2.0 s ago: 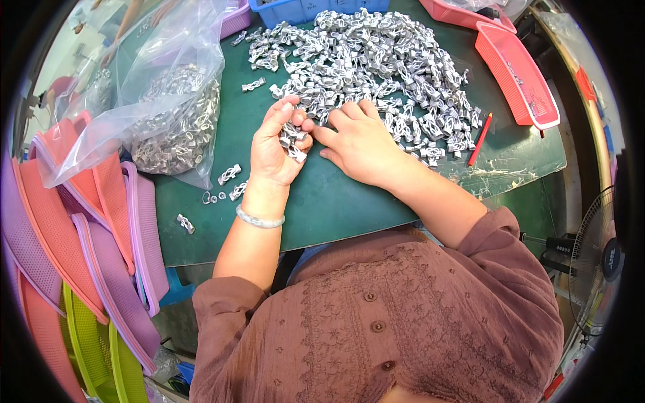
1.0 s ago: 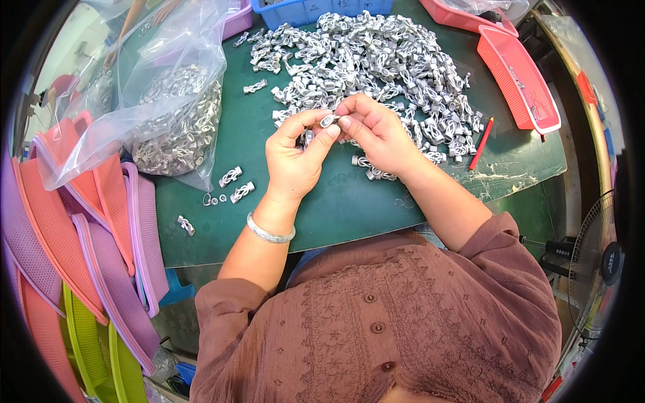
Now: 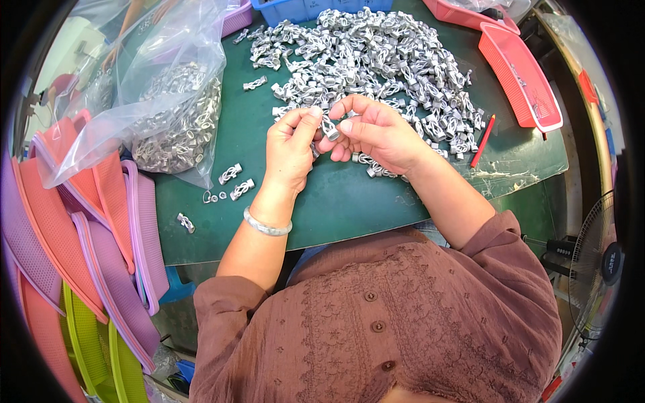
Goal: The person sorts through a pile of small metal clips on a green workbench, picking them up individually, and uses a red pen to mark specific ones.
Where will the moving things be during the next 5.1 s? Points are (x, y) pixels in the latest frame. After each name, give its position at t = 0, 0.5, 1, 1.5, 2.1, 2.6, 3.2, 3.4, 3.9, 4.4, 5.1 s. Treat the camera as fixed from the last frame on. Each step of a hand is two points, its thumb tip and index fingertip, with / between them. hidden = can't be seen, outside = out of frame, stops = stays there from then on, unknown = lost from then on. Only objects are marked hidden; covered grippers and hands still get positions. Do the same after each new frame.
bunch of silver metal clips: (313, 150) (313, 150) (308, 149) (303, 145) (307, 132) (321, 139) (313, 153) (313, 145) (315, 145) (319, 142) hidden
silver metal clip: hidden hidden hidden hidden (334, 118) (340, 131) (336, 125) (332, 121) (330, 118) hidden hidden
left hand: (316, 109)/(323, 117) (310, 107)/(324, 116) (297, 107)/(317, 113) (295, 107)/(308, 107) (334, 127)/(329, 111) (333, 121)/(332, 116) (324, 116)/(327, 120) (318, 112)/(317, 113) (312, 113)/(322, 107) (323, 113)/(326, 111) (86, 36)/(69, 40)
right hand: (343, 123)/(333, 118) (342, 126)/(338, 111) (342, 124)/(342, 106) (346, 130)/(344, 122) (343, 121)/(335, 112) (344, 118)/(336, 108) (349, 111)/(339, 110) (347, 114)/(335, 110) (339, 135)/(339, 100) (339, 132)/(335, 111) (340, 120)/(339, 109)

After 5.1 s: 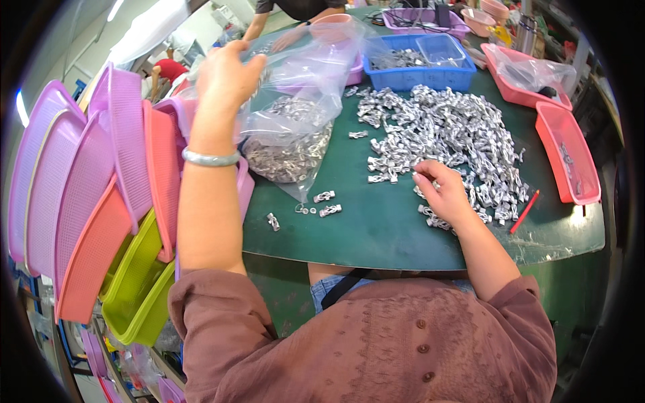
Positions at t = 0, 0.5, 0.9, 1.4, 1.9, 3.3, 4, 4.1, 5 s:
silver metal clip: hidden hidden hidden (403, 180) (411, 170) (412, 182) (407, 180) (408, 180) hidden
left hand: (255, 54)/(236, 46) (394, 162)/(394, 144) (406, 181)/(404, 156) (408, 183)/(406, 172) (409, 174)/(410, 169) (410, 172)/(413, 175) (401, 168)/(407, 168) (401, 169)/(408, 167) (401, 183)/(400, 172)
right hand: (417, 179)/(418, 170) (425, 170)/(425, 166) (426, 170)/(425, 166) (428, 170)/(426, 165) (416, 182)/(410, 177) (421, 182)/(419, 173) (418, 184)/(413, 173) (417, 185)/(412, 173) (419, 180)/(420, 169)

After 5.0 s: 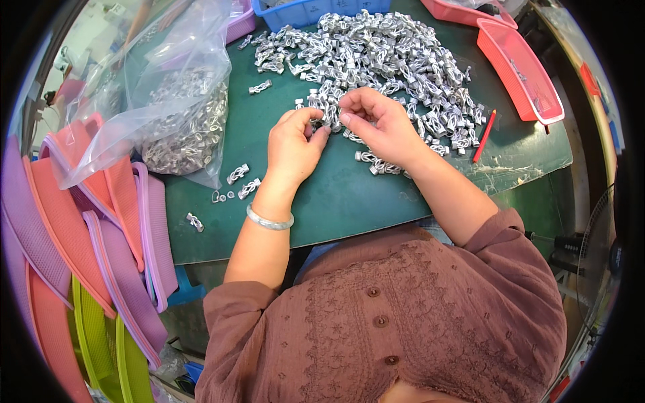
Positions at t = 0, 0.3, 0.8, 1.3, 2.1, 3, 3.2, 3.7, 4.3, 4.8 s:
silver metal clip: hidden hidden hidden (332, 118) (332, 127) (330, 123) (328, 121) (330, 118) (297, 119) hidden
left hand: (322, 129)/(318, 116) (325, 128)/(318, 122) (337, 125)/(332, 124) (336, 124)/(327, 120) (326, 120)/(327, 125) (312, 114)/(323, 123) (306, 112)/(320, 121) (317, 114)/(332, 110) (281, 107)/(303, 106) (303, 112)/(310, 104)
right hand: (344, 120)/(343, 107) (344, 121)/(343, 113) (341, 117)/(340, 111) (346, 125)/(339, 117) (345, 124)/(334, 113) (345, 125)/(334, 114) (344, 125)/(335, 113) (341, 136)/(334, 110) (343, 127)/(342, 112) (344, 147)/(332, 134)

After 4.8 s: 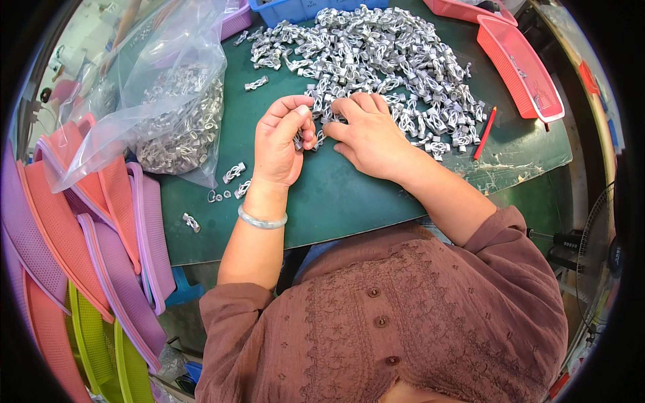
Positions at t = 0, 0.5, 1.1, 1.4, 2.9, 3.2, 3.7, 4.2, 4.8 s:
silver metal clip: (319, 139) (326, 143) (330, 154) (330, 118) (331, 120) (329, 121) (330, 112) (333, 119) (295, 101)
bunch of silver metal clips: (298, 139) (298, 139) (296, 139) (295, 124) hidden hidden hidden hidden (297, 134)
left hand: (302, 108)/(309, 100) (300, 106)/(306, 102) (296, 105)/(303, 102) (315, 117)/(317, 108) (317, 116)/(320, 127) (311, 110)/(314, 119) (316, 112)/(324, 110) (316, 112)/(323, 117) (289, 104)/(298, 92)
right hand: (343, 144)/(331, 131) (341, 144)/(335, 140) (343, 146)/(337, 142) (341, 124)/(343, 115) (347, 113)/(335, 106) (345, 118)/(333, 108) (340, 129)/(335, 101) (339, 137)/(334, 108) (351, 131)/(343, 116)

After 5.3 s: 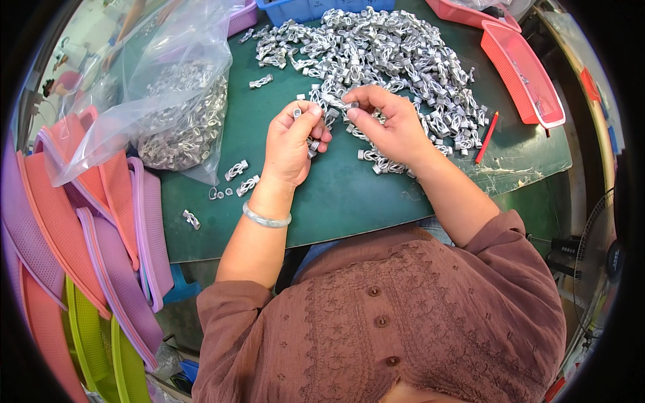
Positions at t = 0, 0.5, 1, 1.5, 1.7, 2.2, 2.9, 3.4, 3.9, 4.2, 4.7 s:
silver metal clip: (338, 104) (333, 108) (337, 120) (334, 128) (333, 127) (327, 128) (334, 122) hidden hidden hidden hidden
bunch of silver metal clips: (311, 145) (306, 129) (313, 134) (300, 128) (301, 128) (298, 128) (317, 149) (305, 133) (309, 142) (316, 125) (303, 123)
left hand: (316, 108)/(319, 114) (330, 119)/(328, 113) (340, 124)/(337, 116) (324, 114)/(327, 122) (323, 114)/(328, 122) (320, 109)/(323, 111) (318, 111)/(333, 116) (296, 103)/(309, 95) (314, 112)/(317, 104) (334, 116)/(331, 112) (329, 117)/(317, 106)
right hand: (351, 114)/(349, 101) (346, 129)/(344, 115) (346, 127)/(347, 114) (357, 119)/(342, 110) (358, 119)/(343, 110) (352, 123)/(334, 105) (344, 135)/(336, 97) (355, 118)/(345, 98) (360, 114)/(361, 106) (354, 113)/(356, 108) (345, 122)/(345, 107)

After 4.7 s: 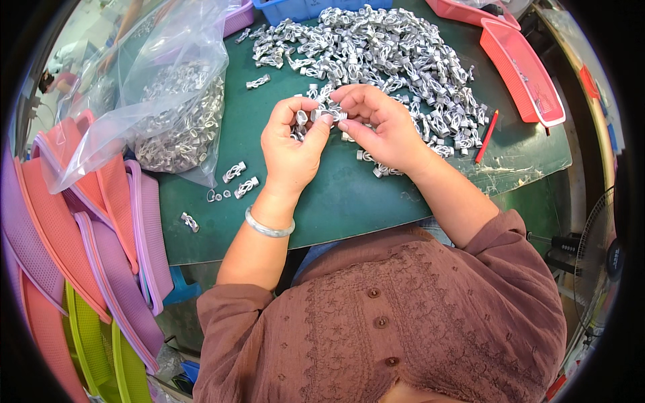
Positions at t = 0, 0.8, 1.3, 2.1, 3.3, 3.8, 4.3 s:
silver metal clip: (331, 115) (333, 119) (332, 120) (306, 116) hidden hidden hidden
bunch of silver metal clips: (300, 124) (299, 125) (298, 124) (301, 134) (305, 138) (300, 125) (315, 139)
left hand: (326, 117)/(314, 106) (320, 113)/(322, 106) (320, 114)/(316, 104) (296, 107)/(303, 93) (310, 105)/(313, 105) (329, 117)/(323, 108) (337, 127)/(337, 115)

